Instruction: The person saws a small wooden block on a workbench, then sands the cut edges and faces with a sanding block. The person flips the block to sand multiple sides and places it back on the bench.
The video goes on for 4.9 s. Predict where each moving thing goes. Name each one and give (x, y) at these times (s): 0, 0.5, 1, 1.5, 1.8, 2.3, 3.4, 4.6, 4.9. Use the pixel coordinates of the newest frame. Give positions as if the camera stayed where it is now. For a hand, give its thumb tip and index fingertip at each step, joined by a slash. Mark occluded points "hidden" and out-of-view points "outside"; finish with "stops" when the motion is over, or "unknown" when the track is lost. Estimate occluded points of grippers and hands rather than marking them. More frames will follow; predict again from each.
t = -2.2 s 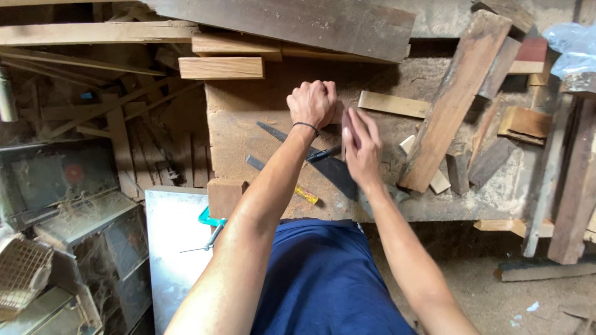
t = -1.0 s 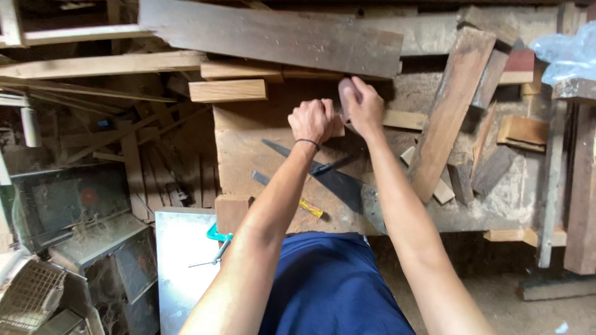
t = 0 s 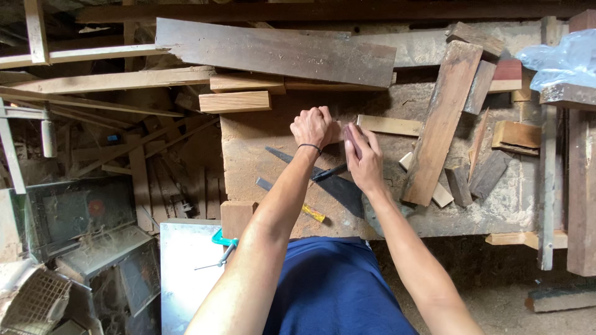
small square wooden block: (333, 133) (334, 139) (329, 141) (328, 134) (328, 133) (329, 134) (335, 139) (335, 144) (334, 147)
maroon sanding block: (352, 140) (352, 121) (347, 144) (338, 156) (335, 152) (340, 147) (367, 137) (354, 153) (346, 125)
left hand: (322, 104)/(319, 118) (336, 130)/(330, 130) (323, 109)/(322, 119) (316, 108)/(320, 125) (316, 110)/(317, 128) (317, 108)/(319, 123) (341, 155)/(326, 121) (328, 119)/(323, 132) (328, 120)/(322, 135)
right hand: (348, 139)/(351, 121) (353, 117)/(357, 103) (348, 140)/(351, 122) (327, 160)/(342, 136) (329, 154)/(341, 133) (337, 150)/(345, 129) (366, 137)/(376, 115) (354, 156)/(362, 136) (348, 128)/(352, 109)

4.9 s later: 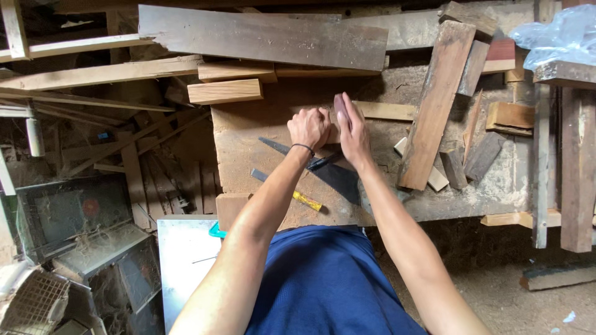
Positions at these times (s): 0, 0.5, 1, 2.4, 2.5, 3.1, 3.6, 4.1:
small square wooden block: (330, 134) (330, 133) (330, 138) (322, 141) (322, 143) (322, 146) (316, 143) (310, 136)
maroon sanding block: (341, 111) (344, 130) (344, 143) (331, 138) (330, 125) (332, 144) (327, 136) (319, 139)
left hand: (323, 107)/(317, 123) (322, 106)/(316, 121) (326, 115)/(324, 123) (313, 111)/(315, 122) (313, 111)/(316, 124) (313, 110)/(317, 122) (308, 111)/(311, 122) (302, 108)/(310, 121)
right hand: (343, 114)/(346, 94) (343, 138)/(346, 117) (345, 142)/(350, 123) (333, 137)/(335, 121) (330, 125)/(334, 108) (333, 144)/(336, 126) (330, 133)/(333, 117) (323, 144)/(325, 127)

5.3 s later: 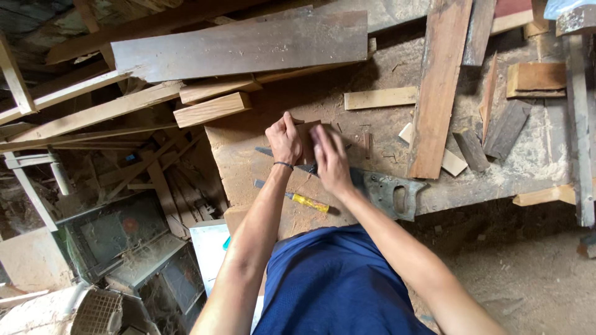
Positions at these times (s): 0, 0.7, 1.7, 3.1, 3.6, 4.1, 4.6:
small square wooden block: (306, 140) (306, 137) (302, 137) (330, 141) (327, 138) (327, 141) (333, 137)
maroon sanding block: (318, 142) (313, 146) (310, 129) (314, 131) (306, 119) (306, 121) (310, 126)
left hand: (286, 111)/(296, 122) (285, 112)/(297, 120) (286, 109)/(294, 125) (317, 125)/(307, 113) (307, 110)/(302, 103) (307, 112)/(303, 107) (312, 120)/(307, 111)
right hand: (319, 145)/(319, 124) (317, 150)/(316, 132) (314, 133)/(314, 112) (335, 122)/(335, 118) (337, 123)/(340, 120) (323, 170)/(330, 119) (324, 160)/(334, 117)

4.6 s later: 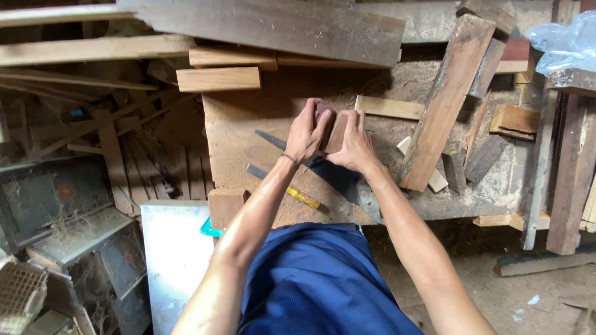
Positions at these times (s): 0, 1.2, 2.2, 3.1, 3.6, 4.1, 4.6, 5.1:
small square wooden block: (339, 133) (341, 136) (342, 133) (349, 133) (342, 132) (354, 125) (336, 126) (330, 130)
maroon sanding block: (322, 118) (331, 109) (328, 110) (338, 119) (299, 122) (310, 112) (313, 128) (308, 130)
left hand: (328, 112)/(321, 102) (339, 109)/(332, 97) (334, 104)/(328, 94) (342, 114)/(335, 100) (307, 110)/(299, 101) (302, 90)/(302, 72) (310, 102)/(311, 97) (306, 103)/(304, 105)
right hand: (325, 155)/(344, 113) (329, 159)/(350, 112) (334, 157)/(349, 112) (335, 158)/(352, 111) (340, 161)/(365, 107) (344, 160)/(364, 90) (324, 161)/(336, 94) (323, 166)/(329, 104)

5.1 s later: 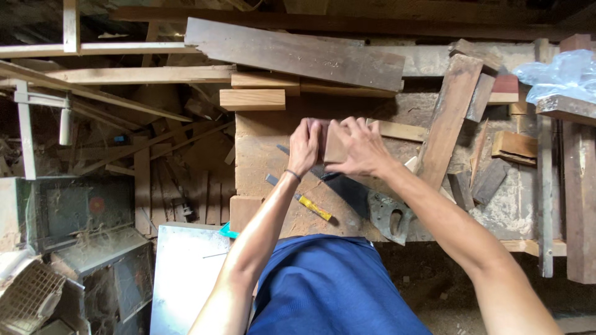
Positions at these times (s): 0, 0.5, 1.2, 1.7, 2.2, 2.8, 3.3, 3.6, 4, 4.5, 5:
small square wooden block: (336, 144) (333, 156) (364, 136) (336, 134) (328, 127) (320, 125) (305, 128) (301, 132) (300, 127) (308, 134) (300, 128)
maroon sanding block: (318, 136) (317, 135) (329, 125) (335, 112) (335, 112) (335, 112) (335, 112) (333, 118) (336, 124) (349, 104) (313, 144)
left hand: (316, 121)/(315, 125) (316, 124)/(319, 127) (322, 120)/(314, 117) (330, 128)/(330, 121) (295, 119)/(315, 117) (286, 109)/(312, 112) (286, 123)/(293, 129) (284, 136)/(293, 133) (287, 130)/(303, 137) (300, 138)/(317, 140) (296, 135)/(315, 136)
right hand: (330, 175)/(335, 124) (331, 186)/(330, 130) (350, 161)/(376, 115) (354, 150)/(349, 112) (346, 132)/(342, 118) (351, 116)/(340, 113) (355, 112)/(355, 106) (333, 136)/(339, 105) (332, 142)/(344, 106) (343, 106)/(354, 85) (305, 154)/(301, 132)

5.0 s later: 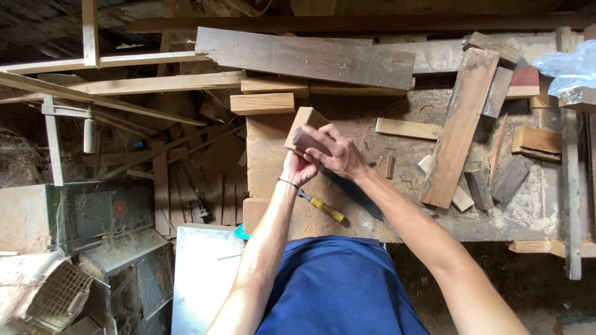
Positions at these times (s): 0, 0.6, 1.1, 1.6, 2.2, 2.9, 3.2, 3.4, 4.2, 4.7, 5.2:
small square wooden block: (305, 128) (311, 135) (301, 132) (295, 134) (289, 135) (293, 139) (295, 139) (301, 147) (297, 150) (295, 147) (293, 146)
maroon sanding block: (313, 141) (332, 109) (316, 146) (314, 149) (315, 143) (307, 162) (307, 157) (310, 143) (328, 136) (321, 155) (317, 158)
left hand: (301, 134)/(321, 136) (304, 140)/(327, 143) (282, 124)/(312, 122) (273, 127)/(298, 118) (261, 135)/(285, 121) (268, 138)/(294, 128) (270, 135)/(292, 126) (282, 138)/(302, 130) (264, 143)/(301, 133) (281, 145)/(290, 143) (283, 135)/(279, 132)
right hand: (308, 153)/(304, 131) (337, 104)/(344, 83) (317, 146)/(325, 119) (314, 148)/(322, 121) (317, 142)/(327, 119) (305, 164)/(310, 142) (306, 158)/(311, 138) (314, 139)/(318, 122) (328, 138)/(340, 117) (324, 155)/(337, 132) (320, 159)/(331, 134)

